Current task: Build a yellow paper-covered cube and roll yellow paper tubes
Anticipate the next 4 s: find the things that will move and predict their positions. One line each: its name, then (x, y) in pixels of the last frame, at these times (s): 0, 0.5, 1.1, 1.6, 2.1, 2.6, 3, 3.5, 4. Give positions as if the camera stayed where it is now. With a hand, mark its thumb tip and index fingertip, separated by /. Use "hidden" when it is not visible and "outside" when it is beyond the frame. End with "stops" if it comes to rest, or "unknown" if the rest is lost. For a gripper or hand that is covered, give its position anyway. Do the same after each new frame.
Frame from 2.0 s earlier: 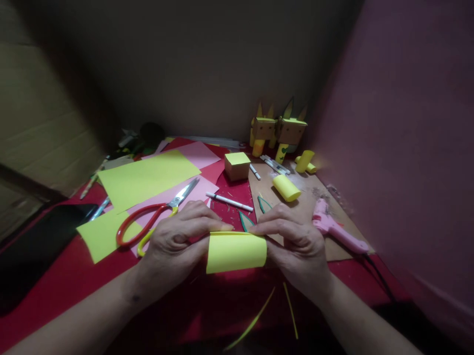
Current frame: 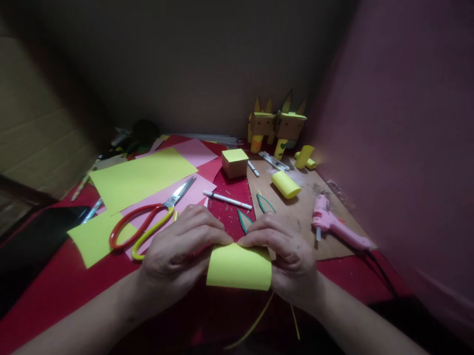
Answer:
yellow paper tube: (239, 266) (236, 248) (239, 254) (228, 243) (208, 234) (206, 235) (190, 229) (200, 232) (200, 233)
yellow paper tube: (286, 184) (286, 184) (286, 184) (286, 184) (283, 184) (269, 188) (225, 237) (219, 237) (218, 240)
left hand: (218, 243)/(233, 248) (215, 226)/(225, 231) (217, 229)/(228, 236) (213, 222)/(216, 231) (201, 216)/(202, 225) (217, 250)/(213, 193) (196, 238)/(201, 194) (202, 247)/(204, 197) (201, 251)/(203, 197)
right hand: (244, 254)/(236, 246) (259, 234)/(250, 237) (251, 241)/(238, 234) (233, 268)/(226, 206) (275, 186)/(286, 165) (260, 199)/(263, 171) (221, 250)/(226, 210) (218, 254)/(218, 210) (215, 260)/(218, 200)

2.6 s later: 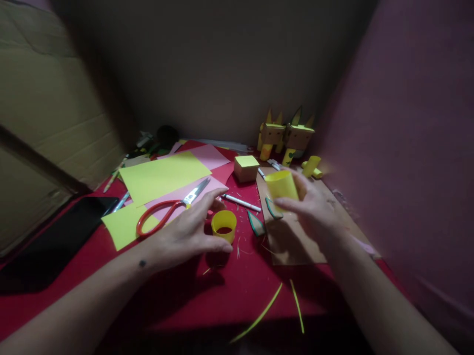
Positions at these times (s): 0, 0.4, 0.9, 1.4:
yellow paper tube: (223, 229) (209, 222) (216, 226) (217, 227)
yellow paper tube: (281, 189) (246, 225) (238, 228) (238, 229)
left hand: (233, 242)/(230, 192) (215, 230)/(219, 192) (218, 239)/(221, 195) (218, 243)/(220, 196)
right hand: (272, 200)/(275, 175) (238, 241)/(242, 208) (231, 247)/(233, 208) (229, 252)/(234, 198)

